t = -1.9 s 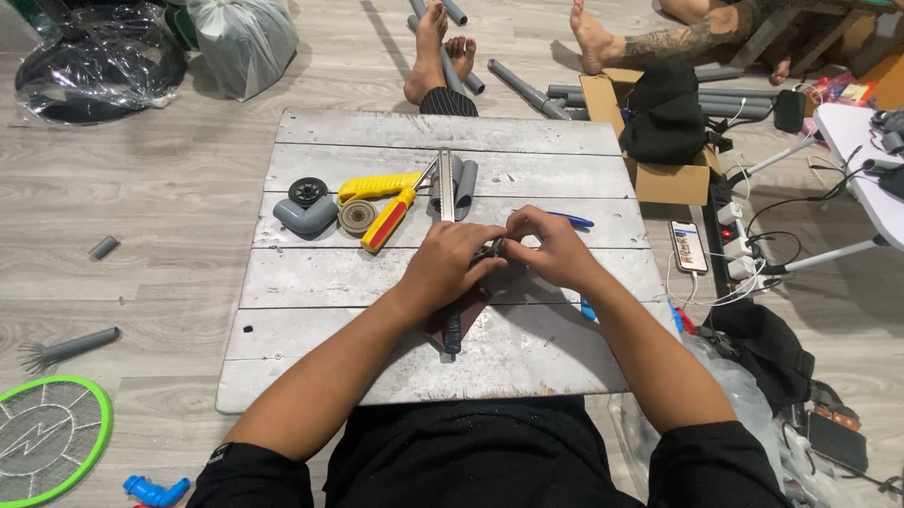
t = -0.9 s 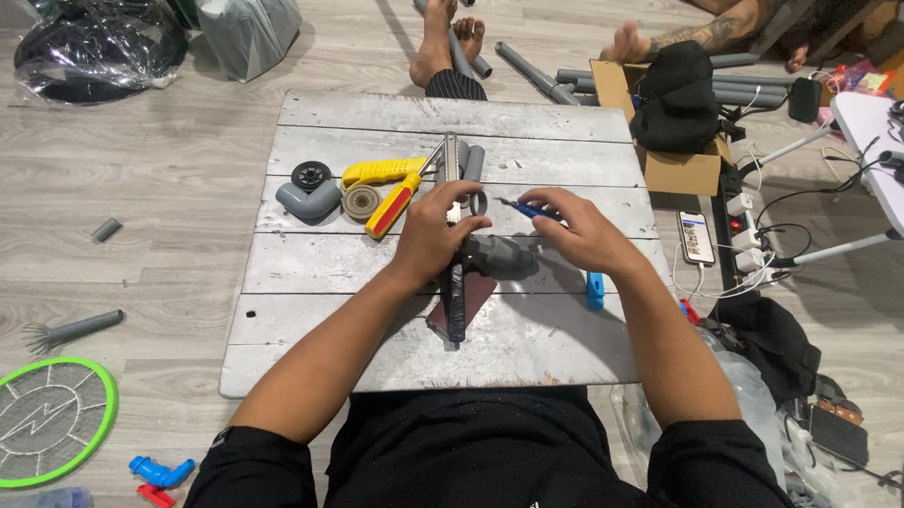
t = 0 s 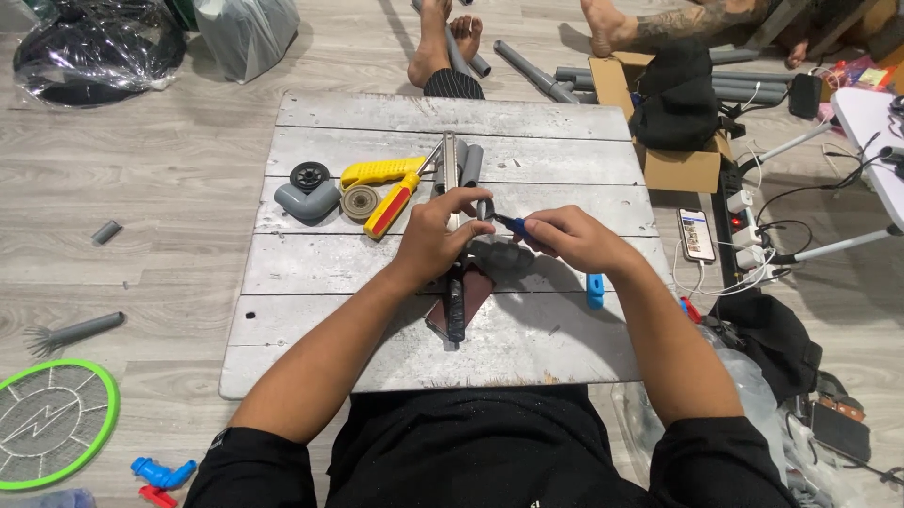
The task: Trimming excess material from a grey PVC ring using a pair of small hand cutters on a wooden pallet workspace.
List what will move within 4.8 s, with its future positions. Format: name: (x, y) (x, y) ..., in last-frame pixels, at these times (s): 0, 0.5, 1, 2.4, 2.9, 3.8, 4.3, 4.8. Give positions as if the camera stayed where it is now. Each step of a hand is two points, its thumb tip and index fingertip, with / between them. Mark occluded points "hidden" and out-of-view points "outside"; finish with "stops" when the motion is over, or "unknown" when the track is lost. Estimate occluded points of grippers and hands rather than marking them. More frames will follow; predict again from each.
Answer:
grey PVC ring: (483, 209) (482, 213) (486, 216) (467, 252) (478, 248) (501, 240) (529, 249) (539, 278)
blue-handled cutters: (516, 226) (514, 229) (515, 228) (580, 255) (581, 256) (582, 257) (590, 265) (596, 287)
left hand: (495, 228)/(490, 194) (492, 229)/(488, 195) (494, 230)/(487, 198) (499, 304)/(475, 235) outside (510, 261)/(531, 226) (526, 264)/(562, 234) (538, 305)/(581, 262)
right hand: (529, 221)/(534, 255) (522, 226)/(515, 249) (525, 222)/(526, 248) (619, 297)/(542, 246) unknown

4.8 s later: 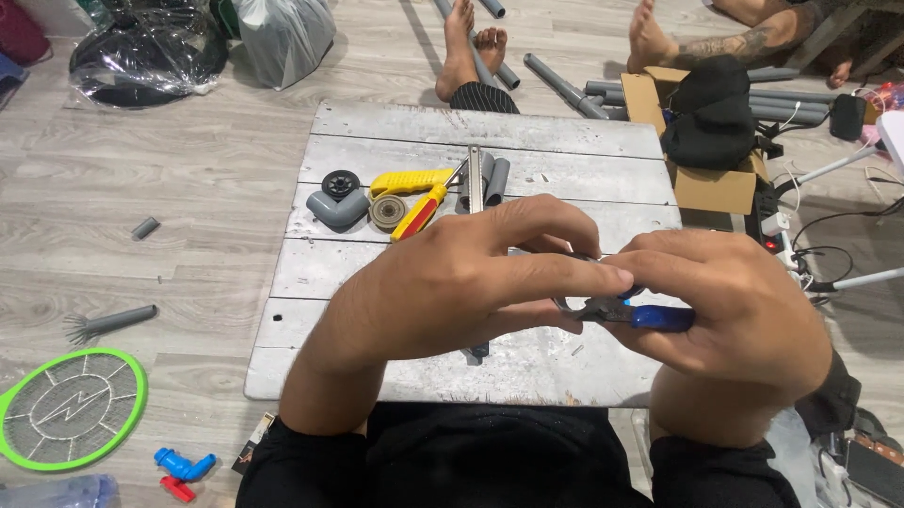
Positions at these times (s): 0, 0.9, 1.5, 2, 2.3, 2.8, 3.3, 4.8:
grey PVC ring: (575, 299) (563, 270) (561, 288) (577, 264) (576, 239) (564, 226) (575, 222) (575, 180)
blue-handled cutters: (630, 309) (621, 283) (623, 297) (625, 269) (621, 252) (616, 240) (622, 241) (602, 232)
left hand: (571, 325)/(621, 286) (549, 289)/(600, 257) (572, 322)/(613, 276) (576, 300)/(615, 245) (573, 291)/(611, 236) (568, 268)/(602, 216) (577, 271)/(606, 213) (563, 210)/(577, 125)
right hand: (617, 329)/(600, 286) (597, 310)/(592, 250) (617, 318)/(611, 290) (595, 310)/(586, 258) (593, 304)/(585, 246) (590, 295)/(588, 230) (584, 278)/(588, 243) (638, 251)/(567, 238)

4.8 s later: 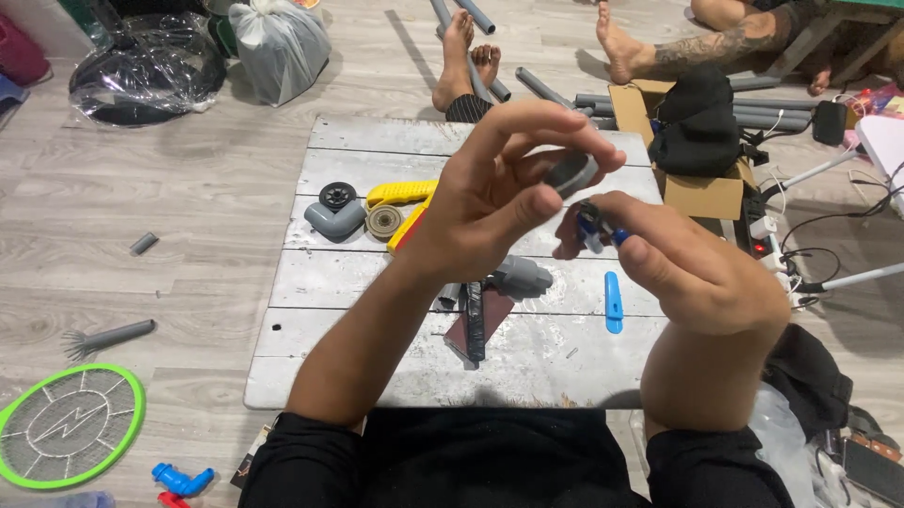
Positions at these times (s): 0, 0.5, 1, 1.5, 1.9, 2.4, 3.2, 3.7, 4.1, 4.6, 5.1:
grey PVC ring: (571, 175) (574, 188) (576, 193) (578, 196) (573, 184) (563, 196) (557, 198) (552, 180) (557, 174) (557, 171) (553, 154)
blue-handled cutters: (597, 227) (604, 225) (602, 227) (600, 224) (608, 224) (616, 225) (603, 221) (607, 208) (617, 204) (614, 180) (608, 172)
left hand: (560, 204)/(572, 123) (573, 227)/(582, 139) (574, 236)/(589, 142) (572, 245)/(596, 136) (577, 229)/(599, 150) (557, 214)/(595, 175) (556, 208)/(569, 187) (545, 182)/(581, 141) (546, 195)/(547, 157) (549, 204)/(543, 177) (542, 177)/(544, 155)
right hand: (633, 243)/(564, 234) (647, 236)/(573, 228) (632, 241)/(589, 254) (618, 243)/(577, 240) (639, 234)/(584, 242) (648, 241)/(596, 234) (635, 241)/(586, 225) (630, 234)/(591, 209) (606, 236)/(613, 176) (588, 203)/(625, 135) (589, 182)/(621, 147)

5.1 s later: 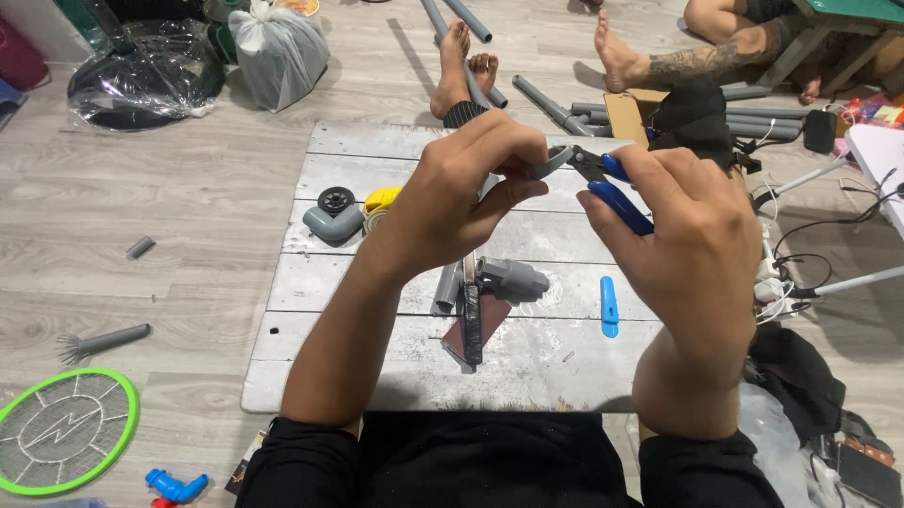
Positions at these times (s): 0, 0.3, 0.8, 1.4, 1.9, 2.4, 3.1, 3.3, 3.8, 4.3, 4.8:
grey PVC ring: (552, 161) (550, 158) (530, 175) (553, 204) (554, 209) (556, 210) (548, 201) (544, 192) (547, 171) (548, 177) (562, 174)
blue-handled cutters: (605, 179) (601, 187) (586, 226) (588, 232) (591, 235) (597, 235) (590, 225) (593, 217) (606, 224) (623, 208) (650, 205)
left hand: (541, 183)/(543, 162) (539, 174)/(545, 148) (532, 163)/(547, 155) (556, 196)/(567, 184) (555, 202)/(566, 194) (560, 201)/(579, 195) (535, 202)/(573, 186) (530, 193)/(565, 174) (540, 162)/(570, 145) (544, 170)/(573, 147) (565, 208)/(559, 132)
right hand: (587, 189)/(617, 155) (588, 201)/(606, 165) (575, 257)/(572, 202) (581, 266)/(571, 214) (576, 261)/(564, 223) (590, 260)/(569, 236) (575, 248)/(572, 215) (578, 249)/(577, 207) (592, 261)/(595, 198) (600, 238)/(609, 182) (620, 229)/(659, 160)

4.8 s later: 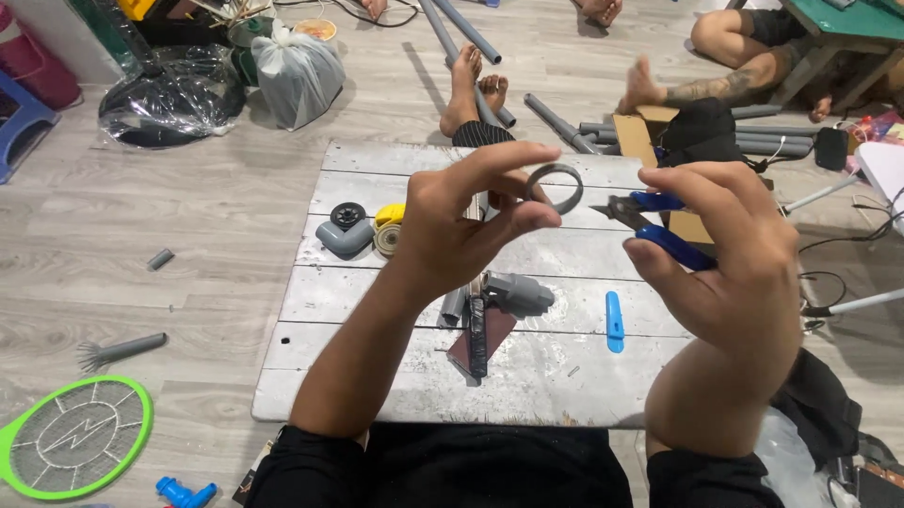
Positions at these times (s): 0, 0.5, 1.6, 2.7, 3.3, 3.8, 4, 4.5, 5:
blue-handled cutters: (643, 217) (634, 207) (614, 197) (596, 202) (600, 202) (615, 203) stops
left hand: (559, 221)/(551, 150) (553, 213)/(545, 176) (547, 221)/(543, 217) (528, 222)/(523, 215) (531, 216)/(537, 205) (548, 211)/(551, 191) (544, 205)/(558, 181) (531, 193)/(547, 171) (546, 209)/(541, 199)
right hand: (615, 241)/(651, 174) (609, 236)/(643, 168) (598, 221)/(628, 163) (582, 220)/(604, 177) (593, 215)/(613, 180) (605, 221)/(625, 180) (606, 217)/(631, 176) (602, 228)/(618, 181) (606, 221)/(623, 179)

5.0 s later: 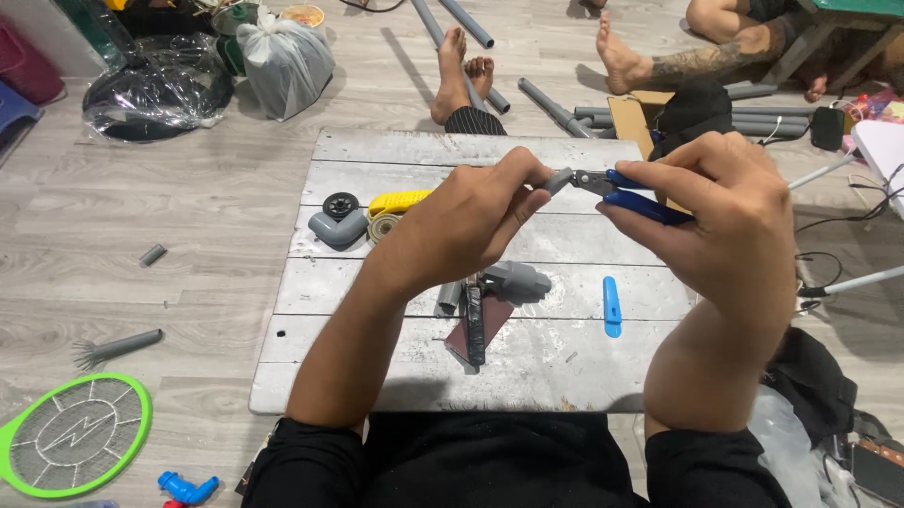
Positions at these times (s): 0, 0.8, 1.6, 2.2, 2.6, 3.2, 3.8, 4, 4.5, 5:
grey PVC ring: (557, 181) (540, 188) (532, 184) (539, 173) (549, 182) (537, 187) (542, 184) (542, 186) stops
blue-handled cutters: (614, 188) (603, 188) (591, 192) (607, 199) (588, 211) (565, 207) (566, 200) (568, 207) (576, 216) (566, 216)
left hand: (544, 197)/(539, 186) (526, 219)/(551, 162) (531, 211)/(560, 144) (536, 203)/(564, 141) (533, 212)/(569, 154) (527, 222)/(556, 167) (543, 228)/(562, 156) (543, 233)/(561, 159) (538, 232)/(562, 168) (539, 229)/(560, 171)
right hand: (606, 209)/(623, 165) (589, 201)/(614, 163) (589, 200)/(605, 170) (616, 215)/(595, 175) (607, 216)/(571, 197) (586, 206)/(563, 225) (580, 200)/(574, 237) (592, 205)/(572, 240) (609, 206)/(561, 210) (592, 211)/(557, 231)

